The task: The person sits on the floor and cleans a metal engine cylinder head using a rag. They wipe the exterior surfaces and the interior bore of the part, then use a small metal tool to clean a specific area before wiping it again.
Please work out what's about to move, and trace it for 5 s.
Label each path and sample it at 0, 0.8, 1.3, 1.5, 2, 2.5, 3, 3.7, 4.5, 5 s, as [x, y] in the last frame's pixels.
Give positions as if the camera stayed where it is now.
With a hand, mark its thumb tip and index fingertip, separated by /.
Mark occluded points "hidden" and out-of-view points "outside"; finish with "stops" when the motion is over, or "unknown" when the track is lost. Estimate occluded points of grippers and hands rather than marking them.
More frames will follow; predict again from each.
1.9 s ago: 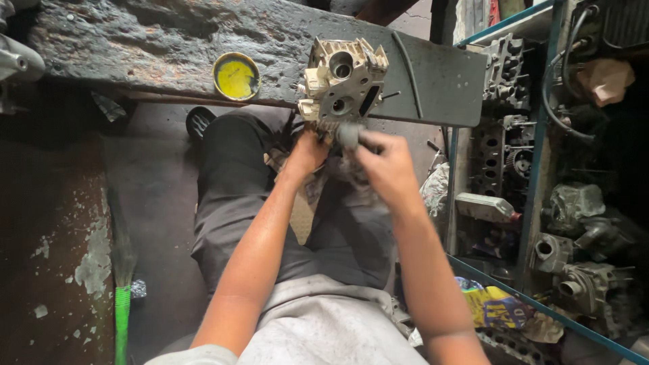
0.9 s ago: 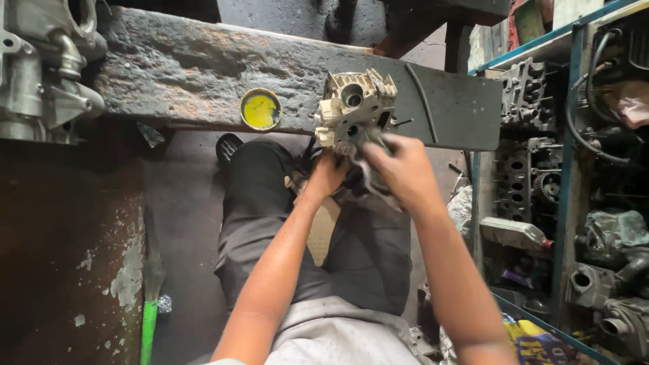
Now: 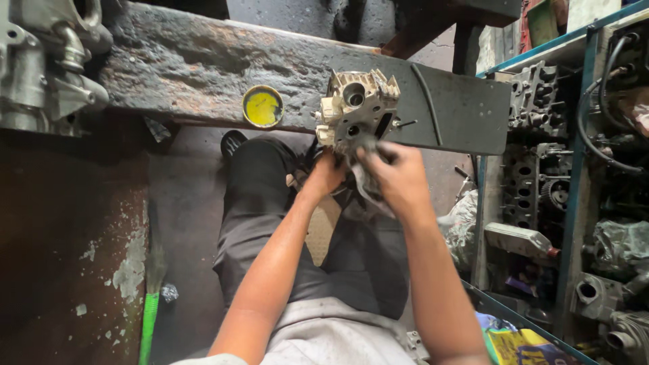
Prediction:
small finned engine cylinder head: [357, 112] [352, 110] [350, 108] [350, 108] [344, 102] [351, 103] [351, 105] [351, 103] [350, 101] [358, 95]
dirty grey rag: [364, 180] [364, 212] [326, 219] [344, 213] [341, 145] [364, 195] [404, 140] [364, 183] [349, 194] [409, 125]
left hand: [345, 166]/[341, 159] [343, 162]/[332, 155] [298, 148]/[305, 158] [298, 146]/[291, 146] [338, 162]/[330, 152] [343, 160]/[335, 147] [339, 162]/[336, 156] [344, 155]/[335, 162] [340, 154]/[337, 156] [346, 157]/[333, 142]
right hand: [361, 155]/[359, 158] [374, 205]/[363, 186] [340, 242]/[339, 212] [371, 230]/[366, 219] [346, 157]/[356, 152] [375, 156]/[362, 145] [353, 160]/[355, 157] [371, 171]/[364, 168] [368, 157]/[351, 152] [355, 142]/[360, 137]

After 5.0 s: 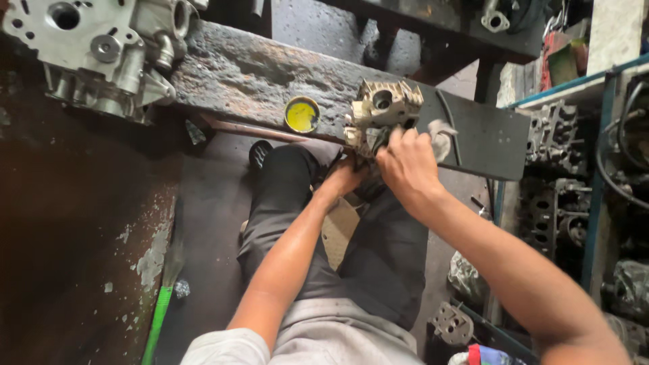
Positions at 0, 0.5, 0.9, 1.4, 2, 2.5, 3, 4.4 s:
small finned engine cylinder head: [383, 114] [388, 116] [386, 121] [381, 120] [371, 118] [381, 118] [386, 105] [387, 134]
dirty grey rag: [431, 140] [380, 203] [384, 142] [379, 194] [332, 235] hidden hidden hidden
left hand: [367, 169]/[355, 155] [371, 168]/[360, 162] [371, 171]/[359, 160] [363, 164]/[366, 160] [356, 188]/[356, 186] [368, 193]/[377, 196] [370, 179]/[389, 190] [371, 214]/[381, 190]
right hand: [380, 151]/[385, 148] [386, 209]/[379, 202] [381, 153]/[386, 157] [400, 172]/[385, 164] [350, 192]/[342, 192] [332, 211]/[329, 207] [339, 229]/[336, 224] [342, 217]/[340, 212]

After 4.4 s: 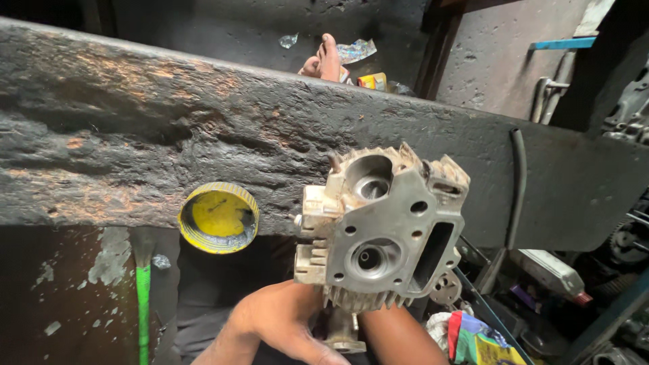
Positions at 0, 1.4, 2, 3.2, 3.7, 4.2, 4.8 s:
small finned engine cylinder head: [380, 231] [387, 224] [346, 114] [375, 108] [377, 127] [375, 122] [388, 103]
dirty grey rag: hidden hidden [316, 268] [420, 330] [394, 310] [480, 235] [375, 241]
left hand: outside/[368, 273] [346, 340]/[371, 289] [329, 222]/[331, 196] [320, 197]/[330, 190] [352, 205]/[355, 187] [353, 188]/[358, 172] [357, 170]/[362, 163]
right hand: [330, 217]/[328, 207] [315, 218]/[314, 207] [327, 246]/[320, 231] [462, 336]/[437, 312] [408, 306]/[395, 269] [367, 232]/[364, 222] [372, 244]/[371, 234]

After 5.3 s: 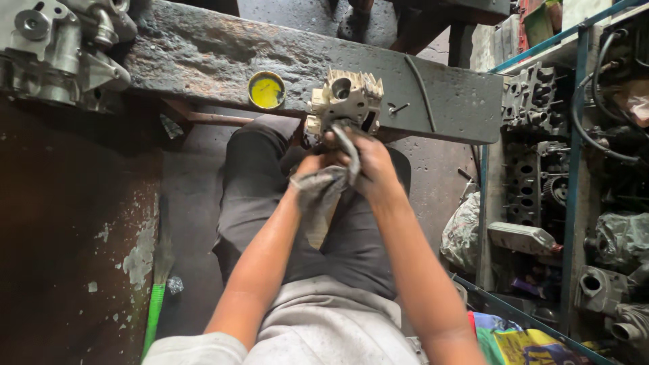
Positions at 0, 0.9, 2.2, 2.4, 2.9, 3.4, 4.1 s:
small finned engine cylinder head: [346, 104] [335, 73] [335, 78] [332, 79] [326, 78] [324, 78] [347, 74]
dirty grey rag: [330, 180] [344, 173] [311, 180] [335, 180] [330, 183] [363, 156] [380, 174]
small metal engine valve: [399, 108] [399, 108] [399, 108] [399, 108] [399, 108] [399, 108] [414, 107]
left hand: [337, 163]/[342, 160] [329, 161]/[321, 142] [297, 159]/[290, 137] [321, 166]/[322, 161] [325, 163]/[326, 162] [330, 164]/[331, 155] [414, 107]/[411, 93]
right hand: [347, 135]/[337, 139] [348, 161]/[340, 159] [327, 177]/[320, 171] [356, 162]/[349, 161] [339, 165]/[337, 158] [378, 154]/[369, 146] [381, 157]/[379, 146]

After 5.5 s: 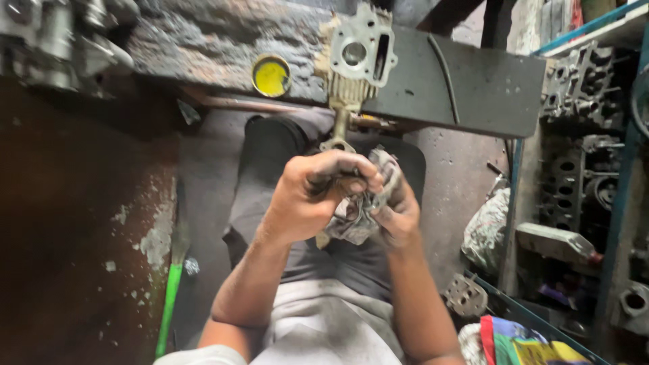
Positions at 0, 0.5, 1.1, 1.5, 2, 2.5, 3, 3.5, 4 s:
dirty grey rag: [365, 203] [463, 110] [455, 125] [458, 148] [411, 179] [374, 186] [408, 157] [363, 207] [355, 231]
small metal engine valve: hidden hidden [409, 116] [381, 149] [355, 145] [361, 160] [323, 150] [351, 176] [339, 185]
left hand: [352, 186]/[364, 175] [337, 172]/[340, 168] [364, 127]/[372, 115] [375, 150]/[391, 146] [344, 140]/[341, 135] [347, 157]/[346, 149] [307, 141]/[307, 131] [338, 167]/[336, 156] [352, 187]/[328, 175]
right hand: [378, 201]/[380, 164] [471, 90]/[497, 70] [453, 108]/[469, 86] [452, 141]/[456, 119] [428, 173]/[429, 155] [378, 179]/[375, 170] [454, 119]/[446, 112] [366, 188]/[357, 170] [361, 201]/[359, 191]

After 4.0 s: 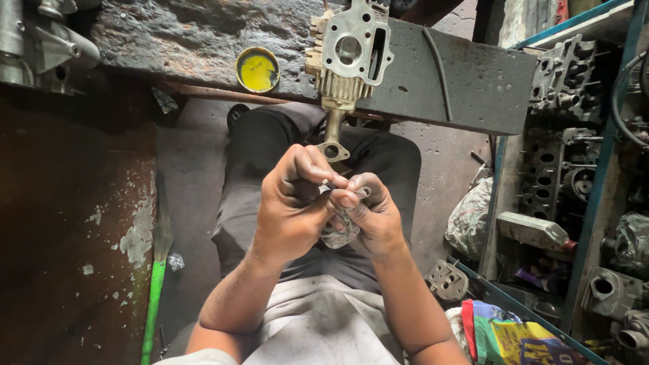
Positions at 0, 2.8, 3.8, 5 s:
dirty grey rag: [342, 225] [409, 144] stops
round black dish: hidden outside [241, 11] [235, 1]
left hand: [348, 193]/[323, 180] [327, 146]/[325, 139] [330, 148]/[320, 143] [333, 148]/[320, 143]
right hand: [354, 203]/[352, 192] outside [263, 43]/[256, 41] [291, 72]/[246, 24]

